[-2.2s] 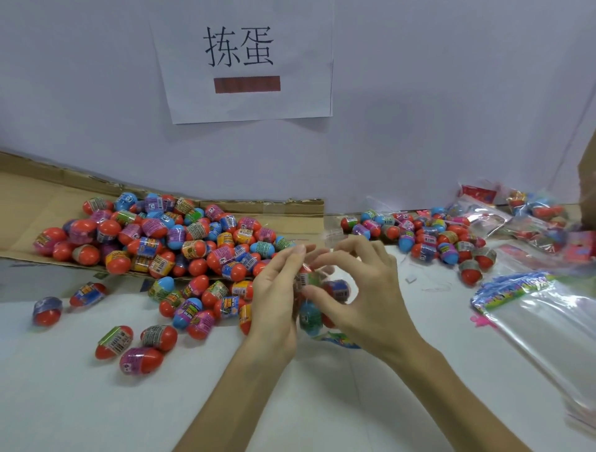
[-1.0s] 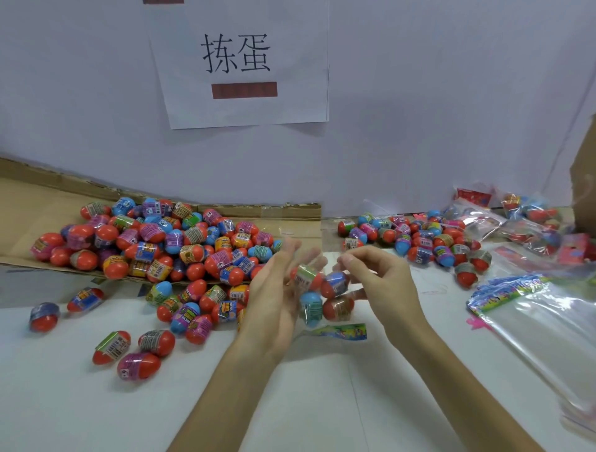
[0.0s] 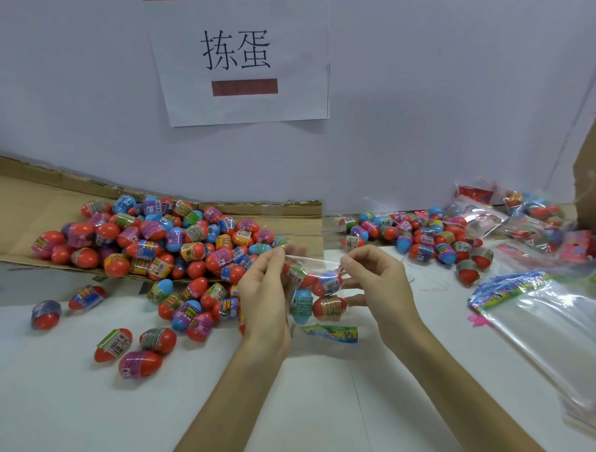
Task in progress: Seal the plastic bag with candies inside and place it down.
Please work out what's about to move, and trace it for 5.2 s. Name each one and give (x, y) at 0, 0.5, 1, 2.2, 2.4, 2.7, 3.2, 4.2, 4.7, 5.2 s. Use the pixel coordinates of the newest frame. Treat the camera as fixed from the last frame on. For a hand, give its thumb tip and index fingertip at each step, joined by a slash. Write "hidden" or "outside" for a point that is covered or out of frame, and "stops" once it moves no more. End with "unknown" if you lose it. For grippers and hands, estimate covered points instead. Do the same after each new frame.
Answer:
clear plastic bag of candy eggs: (318, 296) (327, 313) (347, 330) (342, 332) (346, 337) (346, 337) (317, 310) (301, 302) (306, 305) (311, 303)
thin clear peel-off strip: hidden hidden hidden hidden hidden (350, 258) (355, 242) (391, 239) (402, 251) hidden
left hand: (278, 249)/(298, 246) (305, 260)/(323, 249) (326, 266)/(341, 252) (326, 272)/(346, 267) (328, 272)/(345, 262) (328, 271)/(347, 266) (292, 257)/(309, 252) (268, 256)/(286, 248) (274, 255)/(291, 249) (280, 255)/(295, 247)
right hand: (342, 256)/(340, 262) (325, 263)/(322, 253) (332, 260)/(330, 249) (340, 263)/(338, 258) (347, 259)/(344, 255) (353, 247)/(353, 248) (378, 233)/(376, 227) (410, 233)/(406, 227) (404, 232)/(402, 232) (379, 241)/(372, 236)

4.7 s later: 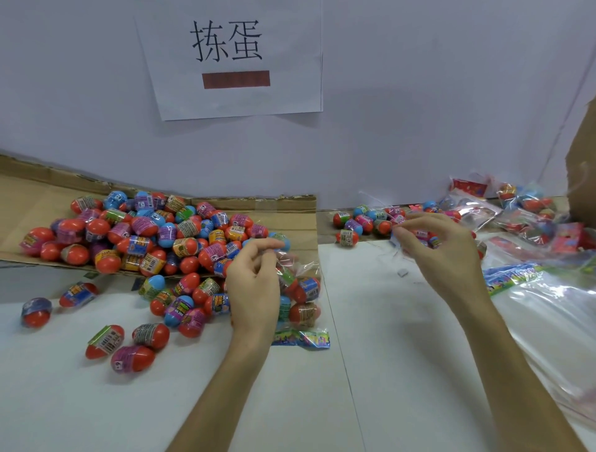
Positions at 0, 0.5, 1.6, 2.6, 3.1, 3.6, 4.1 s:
clear plastic bag of candy eggs: (299, 299) (305, 298) (318, 280) (326, 283) (334, 288) (350, 296) (360, 293)
left hand: (267, 250)/(284, 243) (273, 250)/(288, 241) (294, 242)/(299, 242) (320, 258)/(320, 233) (312, 253)/(310, 254) (322, 264)/(327, 273) (330, 261)/(341, 273)
right hand: (397, 225)/(396, 225) (372, 234)/(366, 230) (337, 254)/(338, 250) (339, 244)/(326, 237) (343, 249)/(334, 253) (354, 246)/(357, 253) (365, 242)/(374, 246)

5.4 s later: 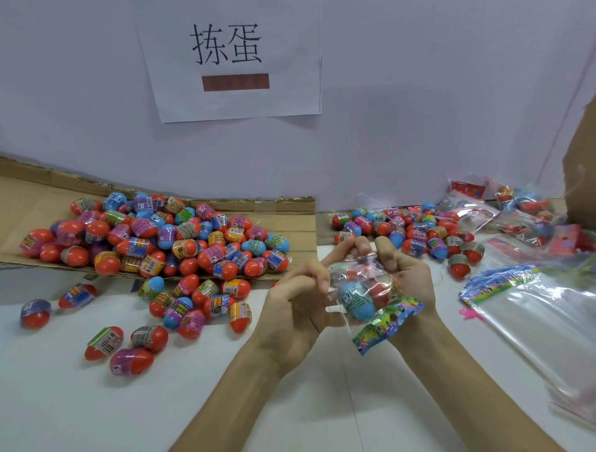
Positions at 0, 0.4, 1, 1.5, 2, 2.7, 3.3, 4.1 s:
clear plastic bag of candy eggs: (366, 296) (351, 280) (332, 258) (318, 263) (330, 265) (326, 266) (323, 264) (327, 271)

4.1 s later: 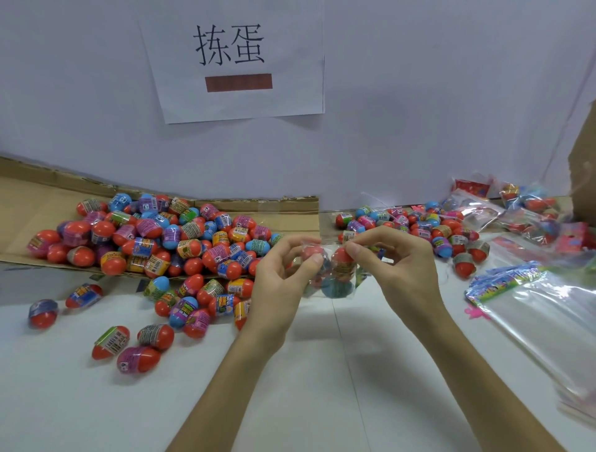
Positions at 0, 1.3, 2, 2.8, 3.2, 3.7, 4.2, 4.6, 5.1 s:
clear plastic bag of candy eggs: (332, 270) (334, 285) (329, 291) (325, 287) (332, 299) (325, 303) (346, 252) (335, 263) (339, 265)
left hand: (319, 253)/(320, 239) (328, 264)/(331, 260) (321, 257)/(314, 245) (320, 262)/(313, 245) (321, 264)/(327, 264) (311, 252)/(310, 247) (336, 261)/(329, 256) (332, 254)/(331, 254) (318, 251)/(337, 248)
right hand: (349, 243)/(348, 243) (329, 266)/(330, 264) (333, 258)/(330, 258) (328, 269)/(323, 261) (334, 271)/(332, 275) (322, 262)/(330, 278) (356, 238)/(359, 246) (341, 246)/(344, 252) (348, 242)/(344, 249)

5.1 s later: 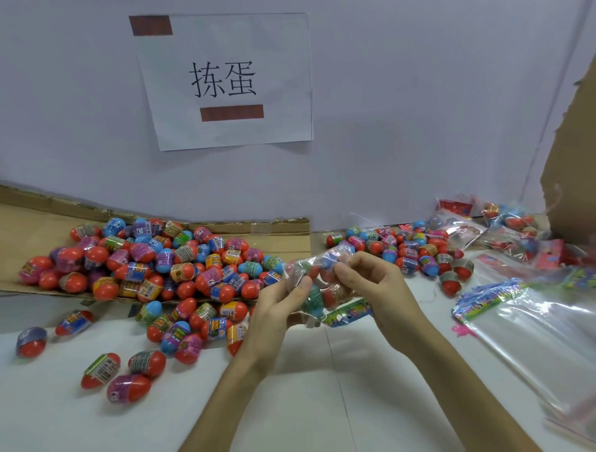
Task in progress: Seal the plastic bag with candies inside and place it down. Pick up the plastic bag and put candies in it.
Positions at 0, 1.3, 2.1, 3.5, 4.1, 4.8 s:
clear plastic bag of candy eggs: (329, 287) (318, 299) (316, 315) hidden hidden hidden
left hand: (308, 274)/(327, 270) (320, 285)/(319, 282) (313, 287)/(318, 286) (300, 287)/(311, 286) (303, 296)/(317, 293) (321, 305)/(338, 306)
right hand: (336, 265)/(333, 271) (331, 279)/(325, 275) (334, 278)/(327, 281) (399, 261)/(385, 256) (478, 341)/(489, 321) (490, 308)/(485, 314)

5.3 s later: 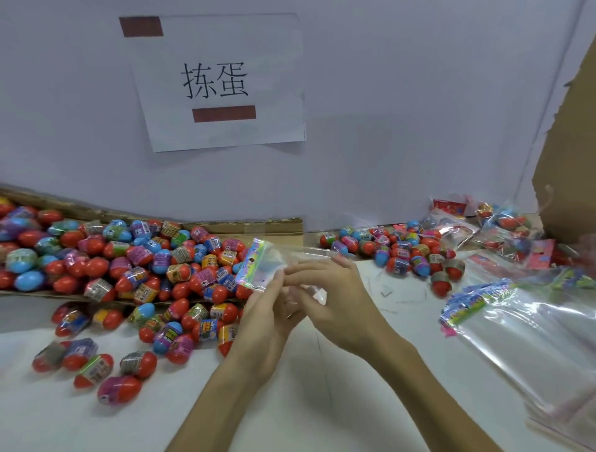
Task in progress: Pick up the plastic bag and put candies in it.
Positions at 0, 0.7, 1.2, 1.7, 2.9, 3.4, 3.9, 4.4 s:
empty clear bag with colorful header: (282, 269) (280, 263) (266, 271) (300, 264) (255, 255) (257, 268) (242, 275) (249, 278)
left hand: (281, 270)/(303, 265) (272, 267)/(287, 258) (286, 274)/(300, 274) (293, 280)/(308, 295) (253, 270)/(290, 263) (264, 269)/(294, 265) (264, 270)/(280, 267) (260, 270)/(282, 266)
right hand: (293, 286)/(277, 284) (321, 275)/(319, 281) (308, 277)/(306, 291) (340, 265)/(332, 254) (301, 317)/(278, 284) (298, 331)/(265, 309) (381, 261)/(373, 237) (418, 270)/(428, 258)

